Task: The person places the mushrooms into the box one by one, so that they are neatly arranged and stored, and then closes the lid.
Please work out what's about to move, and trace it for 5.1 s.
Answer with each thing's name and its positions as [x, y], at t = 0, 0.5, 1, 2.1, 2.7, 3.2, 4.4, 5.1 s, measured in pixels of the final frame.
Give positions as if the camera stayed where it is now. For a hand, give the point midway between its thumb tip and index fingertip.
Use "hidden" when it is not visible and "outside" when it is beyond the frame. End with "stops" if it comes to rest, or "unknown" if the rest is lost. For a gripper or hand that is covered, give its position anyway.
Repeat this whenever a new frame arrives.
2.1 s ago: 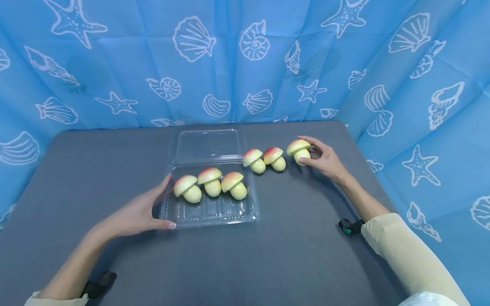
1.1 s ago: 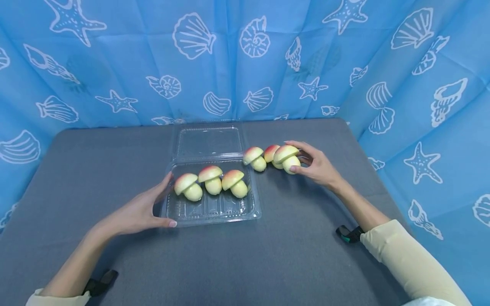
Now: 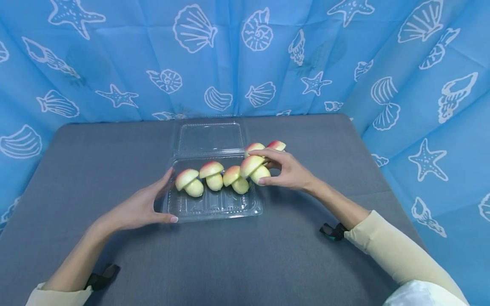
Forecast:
yellow toy mushroom with red-tipped cap: [255, 169] [238, 177] [219, 181] [195, 197] [192, 200] stops
right hand: [258, 168] [241, 177] [223, 183] [198, 199] [198, 199] [197, 200] [206, 196] [224, 185]

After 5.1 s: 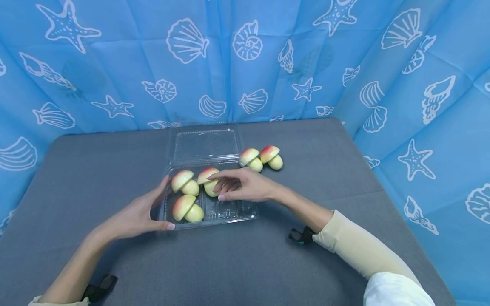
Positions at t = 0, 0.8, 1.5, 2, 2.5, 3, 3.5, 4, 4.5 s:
right hand: [219, 189] [248, 174] [270, 163] [277, 157] stops

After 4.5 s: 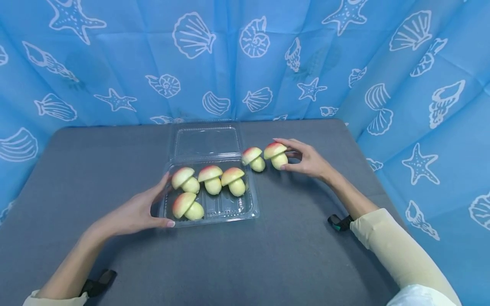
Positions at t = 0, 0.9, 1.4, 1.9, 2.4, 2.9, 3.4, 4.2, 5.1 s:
yellow toy mushroom with red-tipped cap: [276, 155] [258, 165] [245, 176] [233, 184] [221, 194] [211, 200] [210, 202] [211, 206] [212, 206]
right hand: [282, 154] [265, 165] [251, 175] [240, 184] [227, 195] [217, 201] [216, 203] [220, 205] [239, 184]

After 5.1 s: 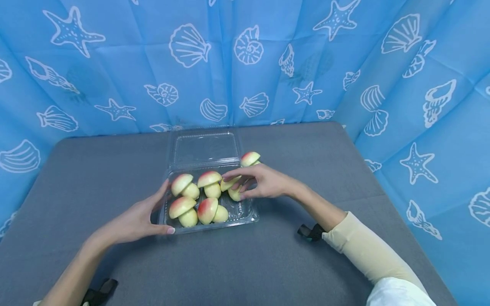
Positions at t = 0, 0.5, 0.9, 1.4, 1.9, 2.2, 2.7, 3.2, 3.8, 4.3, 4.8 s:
yellow toy mushroom with red-tipped cap: [251, 161] [251, 161] [251, 161] [251, 161] [251, 163] [251, 164] [255, 163] [259, 163] [256, 169] [248, 178] [240, 187]
right hand: [236, 188] [247, 174] [256, 165] [261, 160] [260, 163] [257, 164] [261, 163] [265, 163] [263, 169] [255, 179] [246, 188]

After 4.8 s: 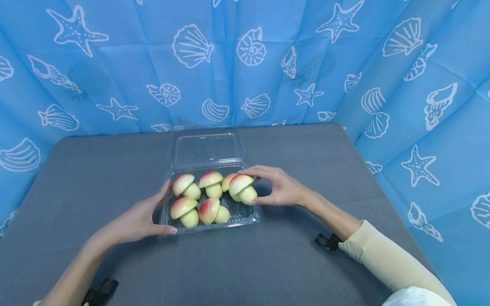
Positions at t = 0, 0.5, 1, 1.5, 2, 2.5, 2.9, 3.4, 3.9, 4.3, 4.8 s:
yellow toy mushroom with red-tipped cap: [243, 188] [239, 196] [236, 202] stops
right hand: [249, 189] [245, 197] [241, 204] [243, 204] [244, 201] [244, 202] [242, 201] [246, 198] [252, 179] [253, 166] [252, 156]

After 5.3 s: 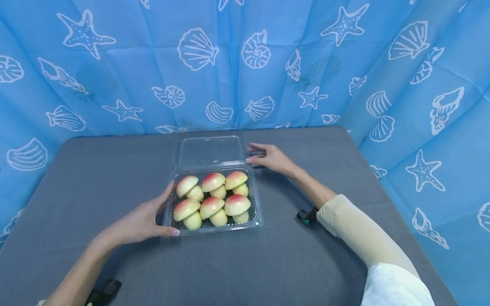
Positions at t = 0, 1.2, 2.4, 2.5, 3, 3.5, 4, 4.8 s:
clear plastic box with hinged lid: [214, 183] [213, 174] [213, 188] [213, 188] [213, 191] [215, 194] stops
right hand: [253, 152] [256, 147] [262, 162] [262, 163] [262, 169] [260, 174] [260, 183] [262, 196]

